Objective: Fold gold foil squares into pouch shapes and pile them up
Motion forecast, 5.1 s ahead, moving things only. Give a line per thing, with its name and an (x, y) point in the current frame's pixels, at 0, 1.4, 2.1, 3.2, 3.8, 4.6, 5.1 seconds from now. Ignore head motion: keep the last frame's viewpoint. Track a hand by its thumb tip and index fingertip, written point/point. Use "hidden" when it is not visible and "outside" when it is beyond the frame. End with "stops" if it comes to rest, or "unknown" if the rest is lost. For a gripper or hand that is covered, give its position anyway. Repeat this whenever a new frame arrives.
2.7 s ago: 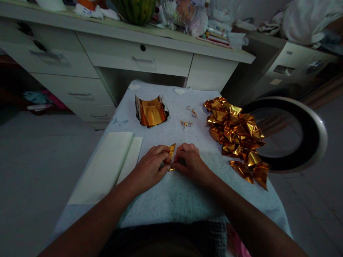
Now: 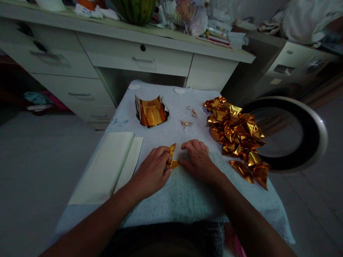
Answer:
left hand: (168, 169)/(171, 166) (167, 162)/(172, 163) (163, 153)/(167, 153) (165, 168)/(170, 165) (169, 171)/(170, 168) (170, 171)/(172, 172) (171, 170)/(176, 169)
right hand: (181, 161)/(181, 150) (184, 147)/(183, 147) (182, 160)/(178, 162) (175, 174)/(175, 170) (182, 173)/(176, 167) (177, 168)/(175, 169) (177, 168)/(175, 169)

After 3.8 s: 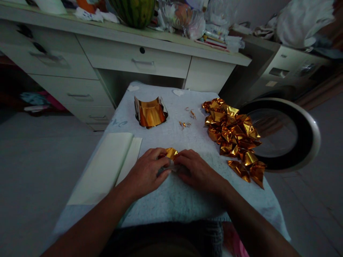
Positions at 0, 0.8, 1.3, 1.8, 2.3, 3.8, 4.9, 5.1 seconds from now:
right hand: (180, 173)/(174, 167) (176, 168)/(174, 169) (175, 168)/(174, 169) (180, 166)/(175, 159) (181, 166)/(174, 157) (178, 165)/(172, 151) (182, 166)/(174, 145) (183, 168)/(175, 153)

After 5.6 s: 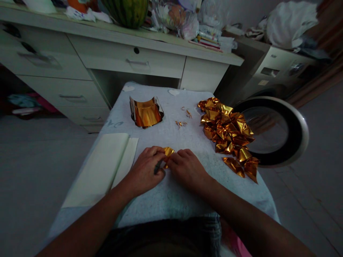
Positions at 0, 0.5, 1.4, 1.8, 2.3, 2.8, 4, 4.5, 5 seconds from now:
left hand: (159, 169)/(168, 162) (159, 166)/(167, 156) (163, 160)/(165, 160) (163, 159)/(163, 161) (163, 156)/(160, 160) (163, 156)/(160, 160) (158, 157)/(166, 154) (159, 158)/(166, 153) (155, 157)/(166, 153)
right hand: (169, 167)/(168, 164) (176, 163)/(175, 164) (176, 161)/(174, 161) (178, 159)/(177, 160) (178, 156)/(180, 160) (179, 156)/(181, 161) (172, 156)/(172, 157) (164, 157)/(171, 155) (171, 157)/(175, 154)

